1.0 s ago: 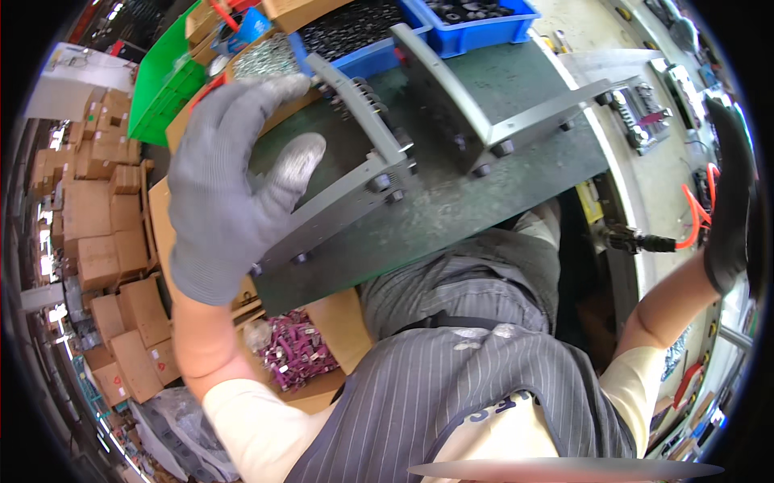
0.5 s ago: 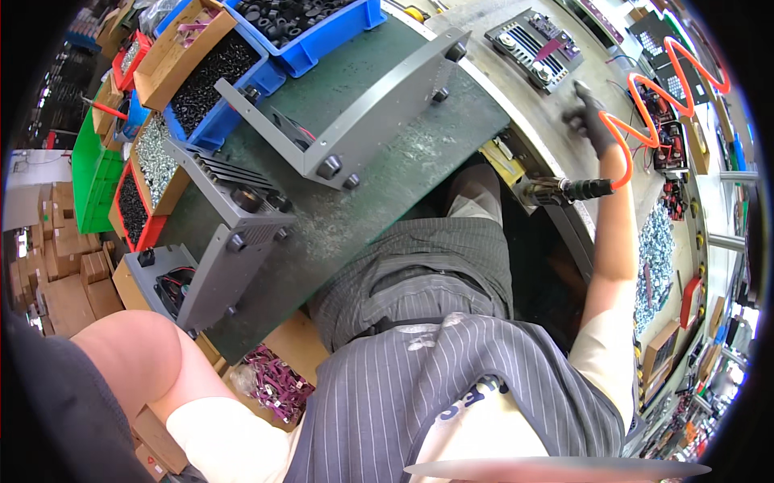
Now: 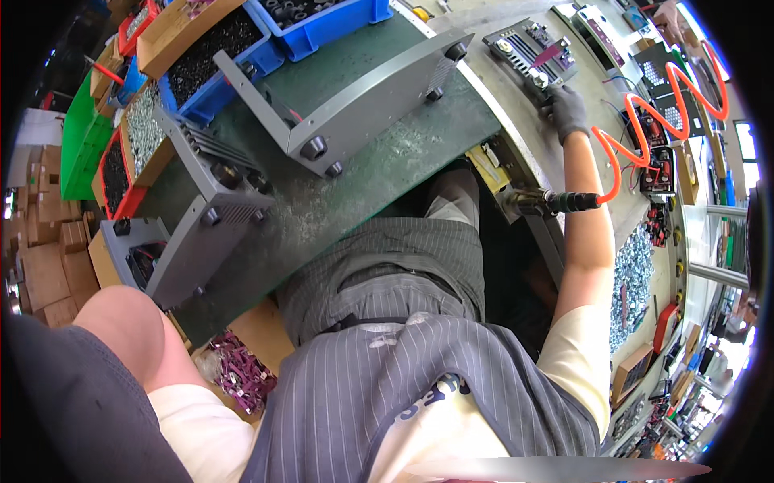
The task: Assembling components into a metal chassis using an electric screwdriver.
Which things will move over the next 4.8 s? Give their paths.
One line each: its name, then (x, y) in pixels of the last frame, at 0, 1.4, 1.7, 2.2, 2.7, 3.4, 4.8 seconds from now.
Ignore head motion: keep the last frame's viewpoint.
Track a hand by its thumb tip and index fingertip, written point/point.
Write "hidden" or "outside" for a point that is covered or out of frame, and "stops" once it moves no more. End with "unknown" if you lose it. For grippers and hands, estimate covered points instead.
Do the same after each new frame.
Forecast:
gray L-shaped metal chassis: (357, 111) (347, 127) (341, 127) (311, 144) stops
vented front panel with knobs: (530, 58) (388, 28) (375, 38) (393, 39) (393, 39) (393, 39) hidden
power screwdriver with orange coiled hose: (544, 202) (544, 202) (544, 202) (537, 205) (539, 218) (533, 214) (457, 247)
left hand: (359, 215)/outside (320, 155)/(302, 135) (327, 147)/(317, 122) (93, 189)/(91, 181) (121, 168)/(117, 167) (99, 174)/(103, 164) (372, 155)/(393, 156)
right hand: (555, 79)/(548, 85) (411, 36)/(413, 23) (421, 33)/(404, 32) (537, 181)/(536, 181) (533, 213)/(523, 202) (528, 209)/(516, 207) (479, 297)/(443, 247)

